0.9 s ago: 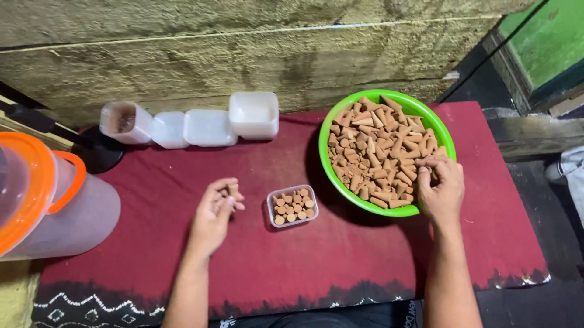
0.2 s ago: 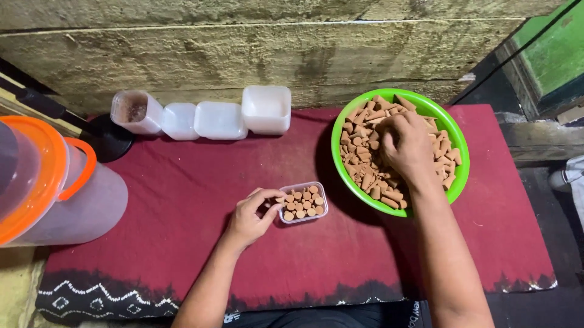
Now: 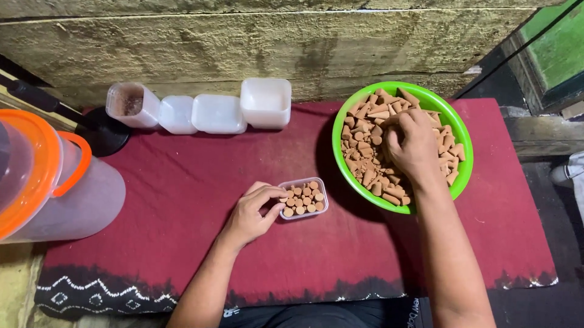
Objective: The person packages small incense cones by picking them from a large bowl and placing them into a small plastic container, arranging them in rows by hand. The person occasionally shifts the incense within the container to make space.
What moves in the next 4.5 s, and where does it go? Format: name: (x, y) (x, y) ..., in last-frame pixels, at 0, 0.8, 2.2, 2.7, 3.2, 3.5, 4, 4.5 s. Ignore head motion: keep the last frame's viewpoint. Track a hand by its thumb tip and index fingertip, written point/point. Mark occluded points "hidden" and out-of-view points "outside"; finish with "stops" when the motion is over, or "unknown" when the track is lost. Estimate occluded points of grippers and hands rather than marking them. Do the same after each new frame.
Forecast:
small brown incense cone: hidden hidden hidden hidden (423, 115) (435, 127) hidden hidden
left hand: (283, 204)/(288, 197) (281, 209)/(282, 209) (283, 205)/(286, 179) (282, 203)/(289, 179) (275, 199)/(284, 178) (282, 204)/(289, 181) (281, 189)/(286, 176) (273, 161)/(281, 156)
right hand: (390, 127)/(385, 123) (390, 130)/(387, 126) (390, 129)/(385, 126) (390, 129)/(386, 126) (427, 121)/(420, 117) (439, 134)/(433, 129) (420, 129)/(416, 121) (389, 116)/(381, 105)

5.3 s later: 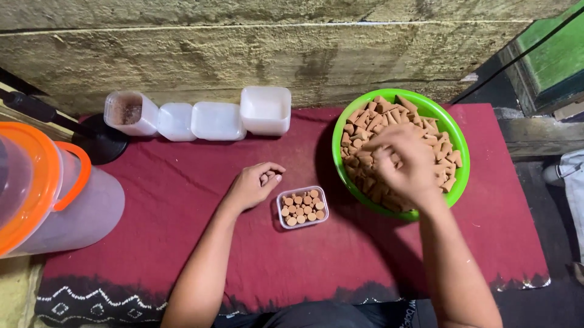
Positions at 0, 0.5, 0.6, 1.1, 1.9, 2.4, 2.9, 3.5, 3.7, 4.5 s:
small brown incense cone: (367, 149) (288, 195) hidden hidden hidden (285, 203) (285, 203) (285, 203) hidden hidden
left hand: (277, 179)/(283, 172) (275, 178)/(280, 175) (275, 179)/(281, 175) (275, 179)/(280, 175) (289, 230)/(288, 204) (286, 227)/(288, 211) (289, 228)/(292, 223) (277, 223)/(279, 223) (313, 188)/(326, 189) (430, 126)/(435, 117)
right hand: (376, 148)/(364, 143) (292, 200)/(292, 195) (288, 203)/(286, 197) (285, 208)/(288, 209) (308, 227)/(308, 212) (313, 221)/(306, 217) (313, 223)/(306, 220) (376, 231)/(369, 226) (436, 188)/(434, 180) (450, 150)/(450, 143)

